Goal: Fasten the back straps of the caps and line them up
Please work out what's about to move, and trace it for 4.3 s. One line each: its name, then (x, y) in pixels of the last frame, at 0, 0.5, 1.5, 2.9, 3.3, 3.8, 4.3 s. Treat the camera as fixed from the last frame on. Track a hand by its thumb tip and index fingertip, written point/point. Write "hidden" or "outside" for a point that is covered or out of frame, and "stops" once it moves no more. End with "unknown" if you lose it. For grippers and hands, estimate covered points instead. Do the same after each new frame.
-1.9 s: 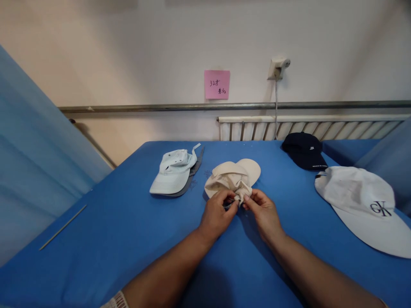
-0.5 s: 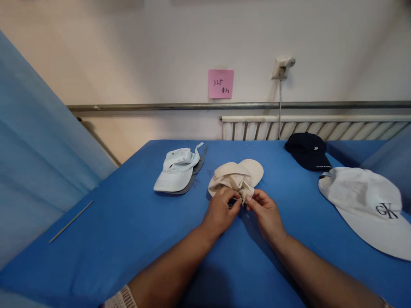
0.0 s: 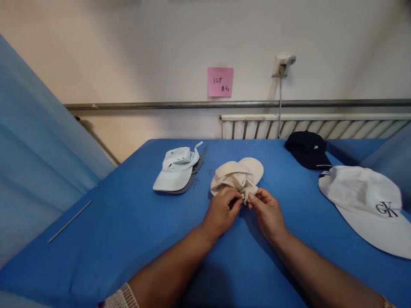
left hand: (241, 200)/(244, 201) (242, 203)/(244, 195) (241, 203)/(247, 197) (238, 199)/(241, 192) (236, 196)/(237, 188) (238, 194)/(239, 190) (238, 195)/(239, 192)
right hand: (250, 195)/(250, 196) (250, 194)/(250, 194) (251, 194)/(251, 193) (253, 191)/(252, 193) (255, 191)/(256, 189) (247, 200)/(250, 191) (253, 194)/(250, 191)

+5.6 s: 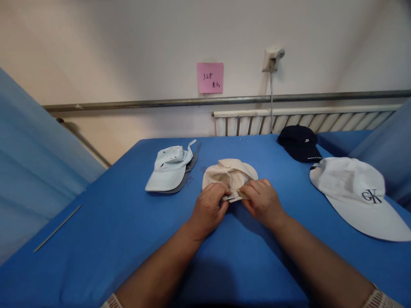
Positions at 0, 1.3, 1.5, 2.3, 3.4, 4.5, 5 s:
beige baseball cap: (231, 176) (232, 176) (232, 177) (233, 186) (232, 189) (237, 186) (234, 186)
left hand: (224, 200)/(232, 197) (230, 201)/(232, 203) (230, 206)/(231, 207) (216, 185)/(218, 187) (216, 182)/(216, 184) (208, 182)/(206, 179) (211, 182)/(207, 181)
right hand: (242, 194)/(240, 194) (243, 199)/(241, 201) (242, 201)/(240, 204) (231, 211)/(237, 212) (244, 189)/(247, 194) (262, 177)/(261, 182) (260, 179)/(259, 183)

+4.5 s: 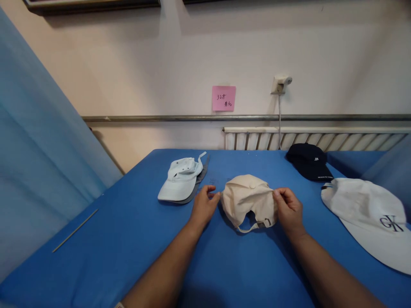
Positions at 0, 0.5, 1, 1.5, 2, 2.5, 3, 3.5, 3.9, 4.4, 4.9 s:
beige baseball cap: (249, 199) (246, 199) (242, 200) (245, 200) (246, 200) (241, 205) (240, 201) (241, 202) (241, 201) (240, 201) (241, 207)
left hand: (221, 193)/(218, 191) (224, 194)/(219, 192) (219, 190)/(217, 191) (224, 200)/(228, 198) (232, 202)/(231, 200) (227, 200)/(227, 206) (229, 199)/(229, 201) (231, 204)/(231, 206) (232, 206)/(231, 205) (233, 204)/(231, 209) (233, 203)/(231, 208)
right hand: (275, 192)/(273, 197) (272, 194)/(271, 198) (266, 198)/(265, 203) (266, 197)/(265, 202) (265, 198)/(264, 202) (254, 208)/(257, 215) (254, 204)/(255, 209) (253, 204)/(254, 209) (251, 208)/(253, 211) (248, 209)/(248, 215) (249, 210)/(256, 221)

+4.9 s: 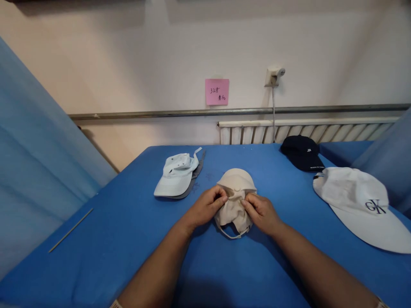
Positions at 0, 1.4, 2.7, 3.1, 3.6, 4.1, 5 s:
left hand: (227, 197)/(225, 201) (213, 187)/(213, 185) (216, 195)/(214, 197) (217, 198)/(216, 197) (225, 222)/(223, 215) (220, 220)/(219, 217) (227, 224)/(217, 220)
right hand: (243, 202)/(250, 212) (254, 193)/(257, 202) (256, 208)/(258, 213) (247, 210)/(252, 213) (246, 209)/(251, 215) (246, 207)/(250, 213) (243, 211)/(247, 215)

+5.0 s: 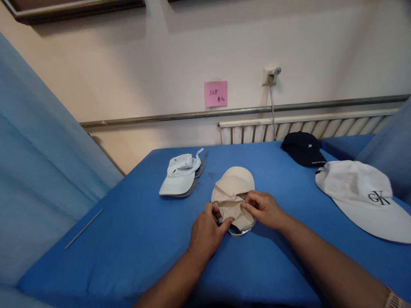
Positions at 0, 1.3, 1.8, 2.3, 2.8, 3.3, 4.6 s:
beige baseball cap: (234, 198) (232, 203) (231, 208) (237, 204) (233, 205) (246, 165) hidden
left hand: (229, 219)/(220, 215) (220, 222)/(223, 222) (210, 206)/(209, 203) (223, 200)/(224, 198) (234, 182)/(240, 181) (225, 155)/(234, 153) (241, 198)/(246, 198)
right hand: (244, 205)/(248, 209) (241, 205)/(247, 210) (247, 200)/(250, 208) (259, 178)/(259, 186) (255, 182)/(255, 188) (268, 174)/(272, 178) unknown

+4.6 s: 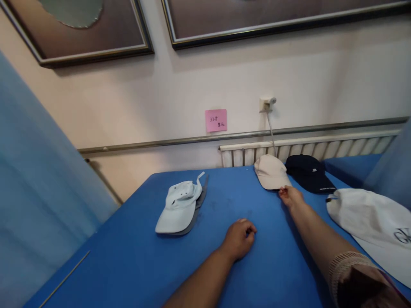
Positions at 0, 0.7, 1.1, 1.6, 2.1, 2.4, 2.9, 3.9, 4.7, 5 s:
light blue baseball cap: (180, 205) (179, 203) (183, 197) (243, 224) (241, 212) (249, 214) (244, 210) (244, 228) stops
left hand: (250, 235)/(257, 235) (185, 203)/(178, 194) (183, 200)/(183, 196) (222, 205)/(224, 202) (224, 201)/(224, 193) (236, 215)/(233, 211) (233, 223)/(235, 221) (230, 221)/(232, 219) (226, 216)/(228, 213) (223, 214)/(225, 212)

